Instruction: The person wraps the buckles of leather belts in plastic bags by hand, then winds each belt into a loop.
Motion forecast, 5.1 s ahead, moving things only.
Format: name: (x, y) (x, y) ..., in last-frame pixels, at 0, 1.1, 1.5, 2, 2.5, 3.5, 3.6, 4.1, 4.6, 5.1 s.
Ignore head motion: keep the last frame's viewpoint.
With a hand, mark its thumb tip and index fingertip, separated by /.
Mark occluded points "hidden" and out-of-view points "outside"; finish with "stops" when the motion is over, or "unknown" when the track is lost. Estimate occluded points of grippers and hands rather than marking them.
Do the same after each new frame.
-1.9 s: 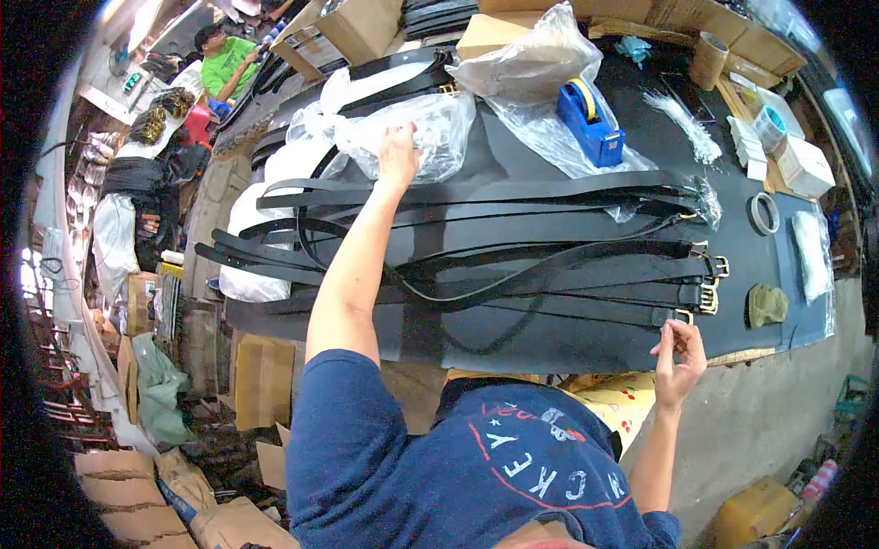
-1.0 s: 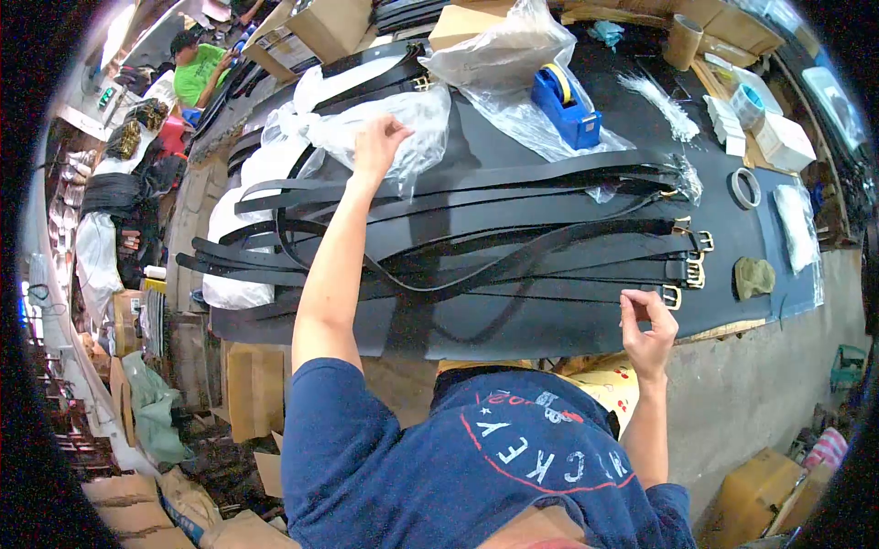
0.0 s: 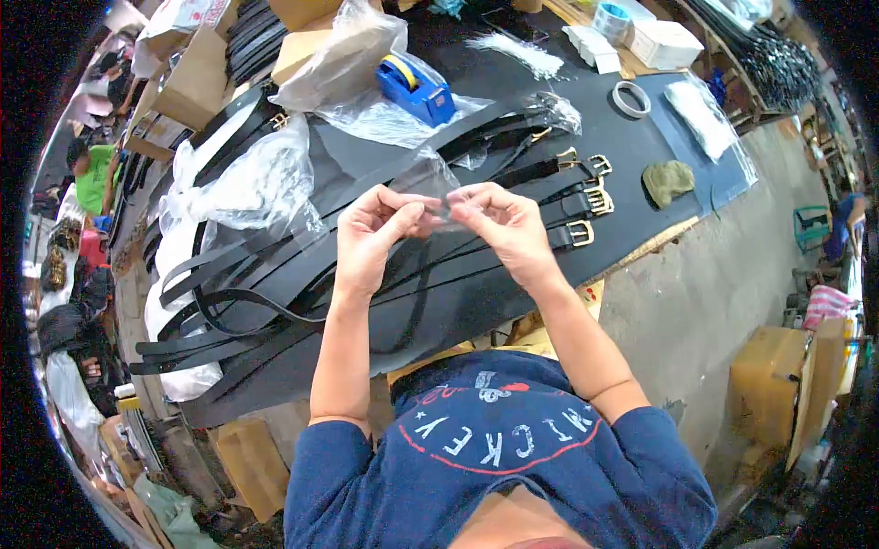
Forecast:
black leather belt with gold buckle: (378, 285) (378, 285) (398, 278) (379, 302) (338, 333) (342, 337) (342, 334) (354, 328) (358, 326) (388, 299)
small clear plastic bag: (426, 185) (478, 242) (422, 188) (329, 183) (297, 187) (315, 174) (306, 177) (318, 185) (330, 173) (311, 154)
left hand: (416, 208)/(414, 209) (460, 249)/(459, 224) (410, 203)/(412, 201) (321, 202)/(327, 198) (299, 201)/(307, 198) (318, 195)/(331, 187) (316, 199)/(330, 187) (323, 206)/(334, 190) (353, 209)/(357, 191) (325, 184)/(333, 168)
right hand: (459, 213)/(464, 215) (506, 227)/(506, 223) (521, 138)/(543, 142) (491, 116)/(483, 113) (380, 259)/(386, 225) (381, 198)/(383, 195) (381, 196)/(384, 191) (381, 207)/(385, 194) (391, 197)/(402, 145) (425, 197)/(431, 185)

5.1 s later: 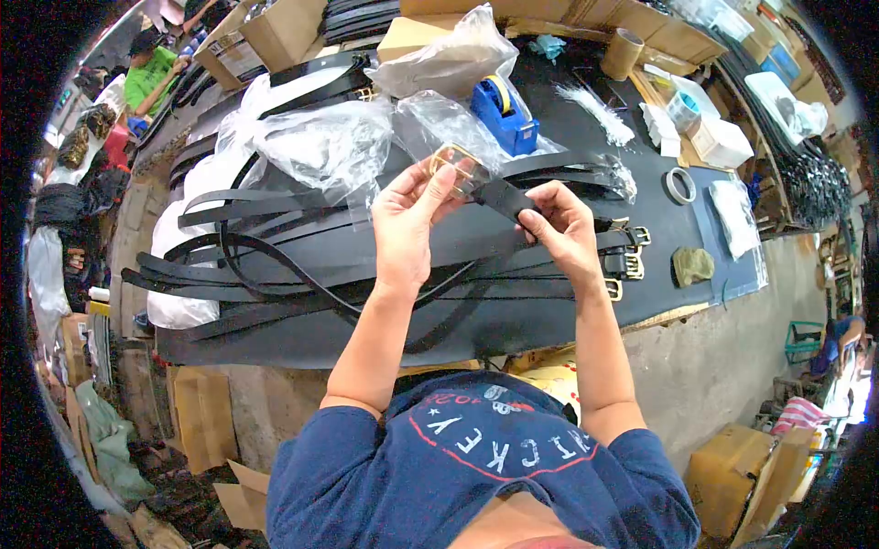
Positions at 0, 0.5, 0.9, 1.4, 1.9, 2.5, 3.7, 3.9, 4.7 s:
black leather belt with gold buckle: (426, 298) (417, 301) (423, 298) (420, 300) (371, 322) (480, 275) (527, 239) (529, 239) (521, 238)
small clear plastic bag: (439, 137) (437, 154) (454, 167) (452, 169) (461, 160) (653, 146) (704, 213) stops
left hand: (446, 170)/(451, 158) (444, 188)/(444, 170) (446, 183)/(473, 188) (449, 189)/(460, 167) (491, 203)/(468, 153) (619, 177)/(650, 144) (674, 208)/(676, 188) (668, 198)/(682, 180) (677, 215)/(678, 205)
right hand: (519, 216)/(526, 207) (504, 216)/(510, 204) (505, 220)/(513, 207) (506, 222)/(514, 211) (504, 221)/(518, 199) (630, 185)/(625, 170) (688, 220)/(682, 220) (686, 223)/(682, 222) (684, 226)/(691, 215)

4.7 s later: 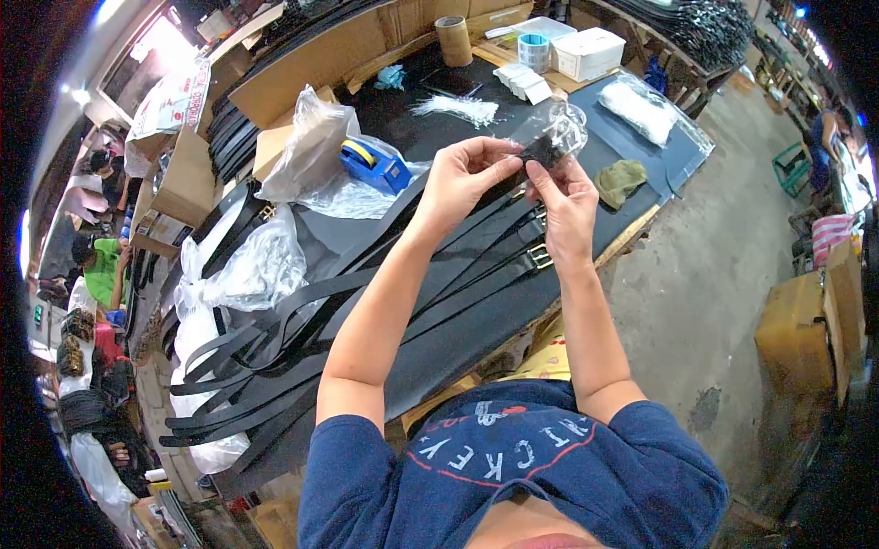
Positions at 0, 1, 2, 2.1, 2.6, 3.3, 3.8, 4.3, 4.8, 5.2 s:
black leather belt with gold buckle: (378, 277) (373, 276) (361, 279) (361, 279) (359, 276) (354, 277) (359, 281) (325, 268) (301, 271) (302, 278)
small clear plastic bag: (552, 135) (547, 139) (530, 142) (530, 141) (528, 136) (560, 176) (534, 141) (324, 70) (286, 94) (291, 94)
left hand: (516, 162)/(519, 151) (510, 169)/(509, 148) (481, 154)/(493, 154) (477, 153)/(487, 153) (477, 163)/(480, 152) (492, 172)/(490, 160) (485, 167)/(485, 153) (316, 135)/(322, 125) (287, 156)/(294, 143) (292, 160)/(300, 148)
right hand: (532, 166)/(536, 150) (554, 161)/(554, 150) (509, 189)/(502, 176) (511, 188)/(506, 175) (506, 180)/(502, 171) (508, 186)/(510, 158) (503, 162)/(511, 160) (395, 151)/(396, 144) (379, 164)/(392, 164) (378, 147)/(385, 151)

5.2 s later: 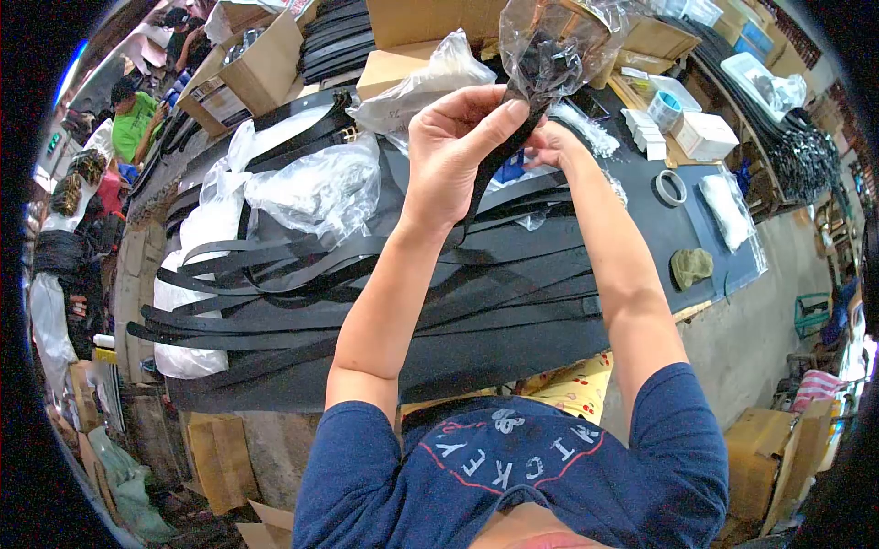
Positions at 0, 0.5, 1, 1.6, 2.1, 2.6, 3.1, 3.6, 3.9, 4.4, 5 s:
black leather belt with gold buckle: (450, 244) (447, 251) (453, 246) (459, 243) (455, 238) (464, 236) (458, 264) (453, 267) (453, 268) (447, 264) (442, 269)
small clear plastic bag: (556, 44) (550, 47) (543, 44) (525, 37) (515, 35) (539, 31) (653, 88) (661, 98) (666, 100) (666, 111) (637, 75)
left hand: (516, 110)/(523, 101) (511, 111)/(518, 104) (508, 107)/(513, 99) (500, 102)/(507, 93) (492, 101)/(498, 89) (511, 99)/(520, 93) (603, 142)/(594, 123) (608, 146)/(601, 129) (613, 151)/(610, 136) (611, 156)/(613, 139) (594, 135)/(597, 120)
right hand: (510, 128)/(511, 135) (515, 144)/(518, 151) (517, 139)/(513, 146) (520, 145)/(514, 152) (512, 149)/(509, 155) (516, 146)/(523, 154) (610, 151)/(627, 163) (616, 149)/(630, 165) (619, 140)/(632, 156) (624, 147)/(636, 162) (649, 156)/(651, 145)

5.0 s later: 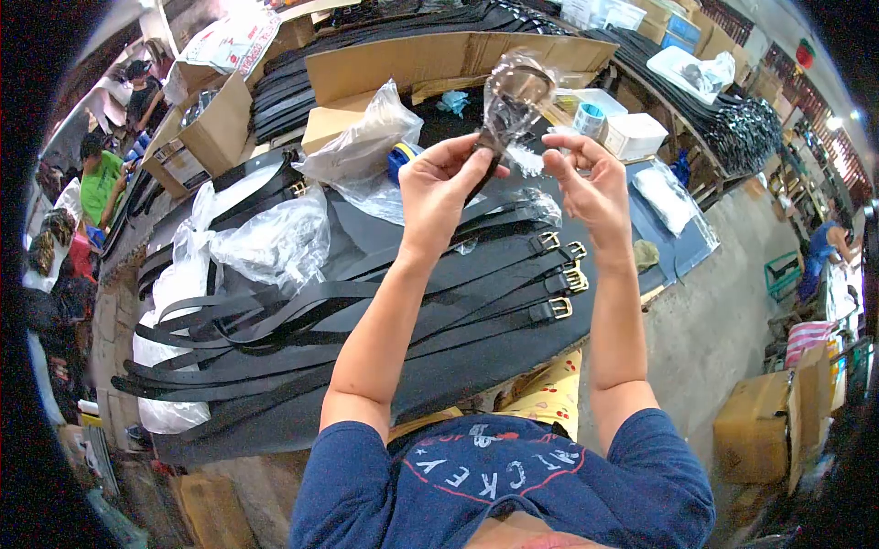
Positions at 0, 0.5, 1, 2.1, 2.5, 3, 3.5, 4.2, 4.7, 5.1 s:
black leather belt with gold buckle: (378, 288) (379, 290) (374, 292) (390, 289) (403, 294) (406, 292) (407, 293) (383, 294) (382, 300) (372, 301)
small clear plastic bag: (518, 93) (530, 99) (547, 118) (584, 167) (618, 198) (618, 221) (620, 222) (611, 199) (597, 168) (598, 159)
left hand: (488, 153)/(491, 140) (495, 154)/(494, 139) (501, 164)/(502, 148) (536, 195)/(525, 152) (562, 230)/(558, 182) (575, 236)/(569, 194) (575, 249)/(580, 228) (571, 199)/(571, 200) (564, 183)/(564, 178) (525, 232)/(522, 192)
right hand: (540, 159)/(546, 150) (516, 170)/(534, 170) (543, 164)/(546, 167) (605, 183)/(598, 158) (625, 194)/(611, 182) (638, 216)/(623, 207) (640, 219)/(627, 209) (615, 204)/(604, 180) (572, 200)/(567, 193) (587, 178)/(588, 180)

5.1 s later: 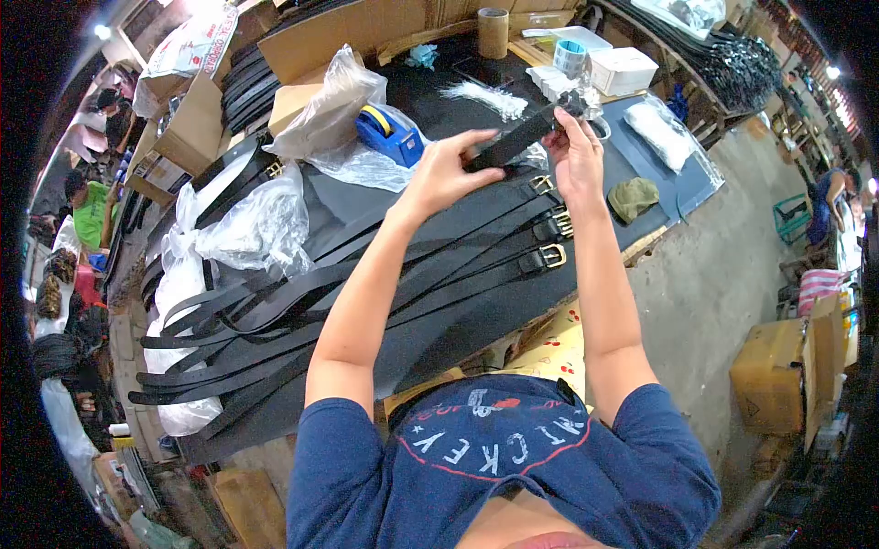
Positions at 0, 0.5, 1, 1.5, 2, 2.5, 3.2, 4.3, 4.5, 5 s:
black leather belt with gold buckle: (350, 270) (327, 243) (362, 266) stops
black leather belt with gold buckle: hidden (343, 280) (322, 274) (328, 281) (328, 281) (328, 281) (398, 260) (434, 236) (406, 250) (362, 258)
small clear plastic bag: (571, 91) (610, 67) (542, 118) (519, 141) (521, 141) (521, 141) (521, 141) hidden hidden hidden
small clear plastic bag: hidden hidden hidden hidden (261, 255) (367, 196) (360, 211) (490, 133) (422, 114) (381, 97)
left hand: (497, 178)/(489, 136) (319, 264)/(303, 258) (303, 271)/(293, 280) (287, 277)/(279, 275) (261, 251)/(256, 250) (380, 227)/(386, 220) (363, 236)/(370, 237) (482, 159)/(484, 159) (418, 129)/(427, 135) (376, 118)/(384, 120)
right hand: (561, 112)/(562, 115) (602, 77)/(598, 75) (549, 119)/(547, 120) (526, 130)/(536, 142) (529, 165)/(526, 167) (412, 213)/(408, 210) (529, 190)/(542, 175) (559, 168)/(540, 162) (532, 155)/(510, 162) (415, 165)/(406, 166)

